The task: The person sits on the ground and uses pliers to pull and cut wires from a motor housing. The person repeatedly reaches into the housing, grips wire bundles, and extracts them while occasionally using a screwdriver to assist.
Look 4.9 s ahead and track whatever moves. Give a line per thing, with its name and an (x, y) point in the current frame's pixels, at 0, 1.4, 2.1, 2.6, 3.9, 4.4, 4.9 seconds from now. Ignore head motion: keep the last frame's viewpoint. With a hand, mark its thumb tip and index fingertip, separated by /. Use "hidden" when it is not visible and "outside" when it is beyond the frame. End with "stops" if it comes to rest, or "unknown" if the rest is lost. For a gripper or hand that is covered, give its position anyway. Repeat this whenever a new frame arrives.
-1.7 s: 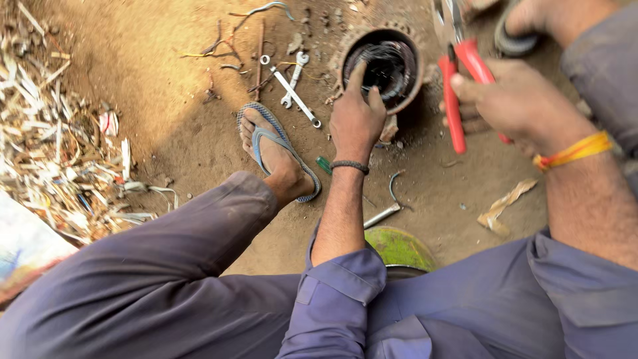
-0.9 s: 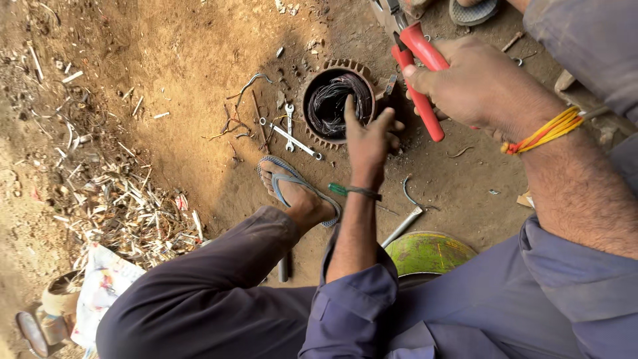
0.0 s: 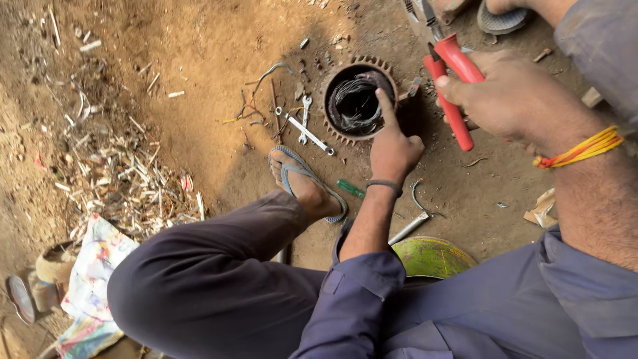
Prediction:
red-handled pliers: (442, 55) (423, 125) (419, 124) (411, 116) (425, 105) (431, 105) (470, 59)
left hand: (412, 137)/(373, 90) (390, 136)/(377, 103) (385, 117)/(386, 102) (349, 97)/(348, 91) (442, 114)/(420, 142) (427, 112)/(426, 138) (367, 118)/(374, 96)
right hand: (446, 86)/(451, 91) (430, 145)/(438, 149) (421, 142)/(430, 141) (410, 131)/(411, 134) (430, 121)/(437, 133) (450, 117)/(451, 131) (466, 86)/(464, 99)

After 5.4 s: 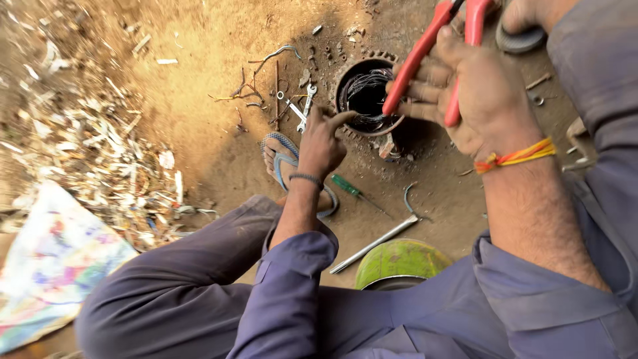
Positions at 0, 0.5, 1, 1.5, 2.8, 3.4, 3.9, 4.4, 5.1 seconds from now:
red-handled pliers: (461, 10) (467, 12) (442, 68) (403, 122) (370, 106) (400, 102) (378, 95) (375, 81) (371, 80)
left hand: (332, 141)/(354, 118) (352, 113)/(357, 83) (358, 123)/(363, 98) (380, 118)/(358, 89) (309, 72)/(318, 67) (324, 71)/(340, 69) (372, 114)/(376, 129) (387, 94)/(399, 96) (365, 68)/(380, 54)
right hand: (450, 37)/(423, 46) (451, 41)/(434, 41) (428, 86)/(417, 92) (403, 151)/(401, 147) (381, 124)/(374, 124) (391, 107)/(386, 117) (395, 98)/(395, 115) (368, 81)/(383, 98) (326, 30)/(350, 19)

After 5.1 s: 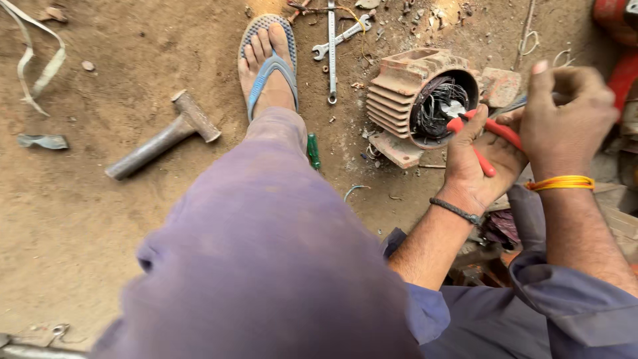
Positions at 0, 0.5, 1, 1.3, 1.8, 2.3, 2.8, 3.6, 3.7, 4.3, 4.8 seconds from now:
red-handled pliers: (467, 122) (473, 133) (464, 128) (461, 136) (446, 142) (435, 139) (437, 152) (467, 150) (482, 157) (546, 188) (553, 182)
left hand: (477, 110)/(503, 117) (463, 117)/(517, 134) (459, 134)/(508, 144) (468, 128)/(499, 140) (452, 135)/(476, 142) (421, 131)/(399, 135) (449, 111)/(432, 118) (444, 104)/(435, 106) (443, 115)/(445, 100) (428, 103)/(433, 101) (427, 100)/(433, 94)
right hand: (540, 64)/(549, 79) (498, 125)/(486, 148) (510, 88)/(496, 115) (480, 132)/(474, 145) (463, 143)/(455, 150) (427, 163)/(418, 164) (436, 165)/(416, 160) (473, 166)/(441, 152) (491, 170)/(461, 141) (538, 191)/(526, 174) (539, 188)/(525, 171)

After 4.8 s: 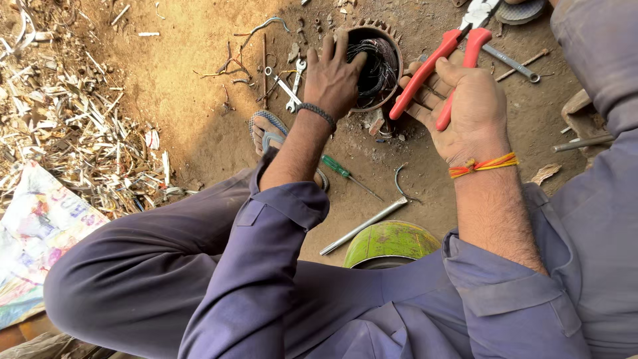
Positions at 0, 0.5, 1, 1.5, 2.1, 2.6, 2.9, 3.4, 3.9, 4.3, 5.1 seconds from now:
red-handled pliers: (466, 36) (465, 39) (405, 123) (422, 106) (412, 106) (389, 106) (376, 81) (388, 58) (427, 62) (427, 68) (457, 5)
left hand: (348, 67)/(358, 54) (343, 112)/(340, 82) (353, 96)/(351, 61) (366, 97)/(359, 77) (380, 98)/(358, 79) (354, 69)/(344, 67) (307, 38)/(319, 47) (377, 66)/(404, 98) (417, 60)/(416, 103) (407, 70)/(407, 110) (351, 68)/(348, 48)
right hand: (446, 58)/(427, 55) (448, 55)/(433, 39) (405, 149)/(397, 135) (411, 123)/(410, 115) (405, 119)/(406, 120) (394, 129)/(397, 129) (384, 99)/(389, 102) (403, 68)/(414, 80) (444, 84)/(456, 95) (468, 81)/(481, 96) (448, 3)/(424, 35)

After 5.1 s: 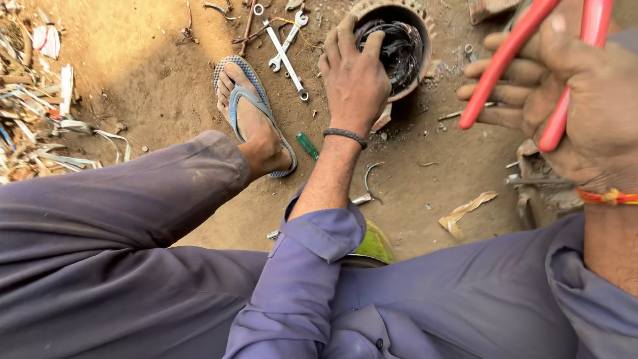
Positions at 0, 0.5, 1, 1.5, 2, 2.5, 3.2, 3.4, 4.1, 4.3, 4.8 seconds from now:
red-handled pliers: (558, 25) outside outside outside outside outside outside outside outside outside (488, 80)
left hand: (378, 57)/(379, 33) (408, 89)/(394, 50) (392, 76)/(381, 45) (410, 72)/(388, 48) (410, 66)/(392, 55) (423, 69)/(383, 52) (432, 67)/(399, 44) (387, 60)/(378, 25) (420, 79)/(397, 27) (419, 86)/(393, 39) (343, 25)/(320, 10)
right hand: (558, 20)/(498, 47) outside outside outside outside outside outside outside outside outside (484, 119)/(451, 139)

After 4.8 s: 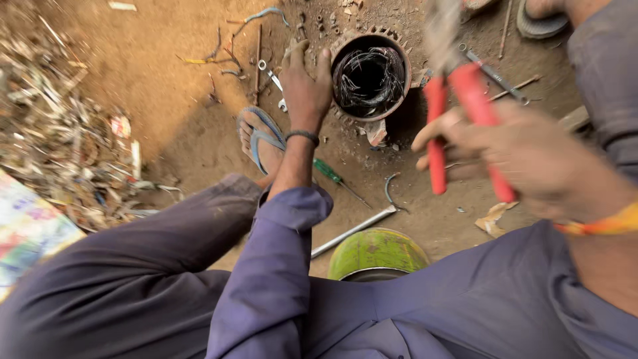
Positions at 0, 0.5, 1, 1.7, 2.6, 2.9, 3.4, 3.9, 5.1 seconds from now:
red-handled pliers: (451, 85) (376, 96) (381, 118) (388, 100) (381, 73) (389, 89) (384, 92) (383, 101) (387, 96)
left hand: (326, 52)/(306, 42) (321, 41)/(325, 51) (317, 42)/(328, 57) (324, 45)/(340, 62) (314, 39)/(330, 55) (319, 40)/(333, 54) (319, 45)/(329, 56) (322, 55)/(326, 62) (307, 40)/(310, 48)
right hand: (452, 120)/(429, 142) (376, 115)/(372, 131) (374, 136)/(379, 140) (393, 117)/(398, 137) (383, 87)/(391, 103) (386, 111)/(392, 122) (379, 97)/(389, 133) (378, 104)/(386, 141) (374, 112)/(382, 133)

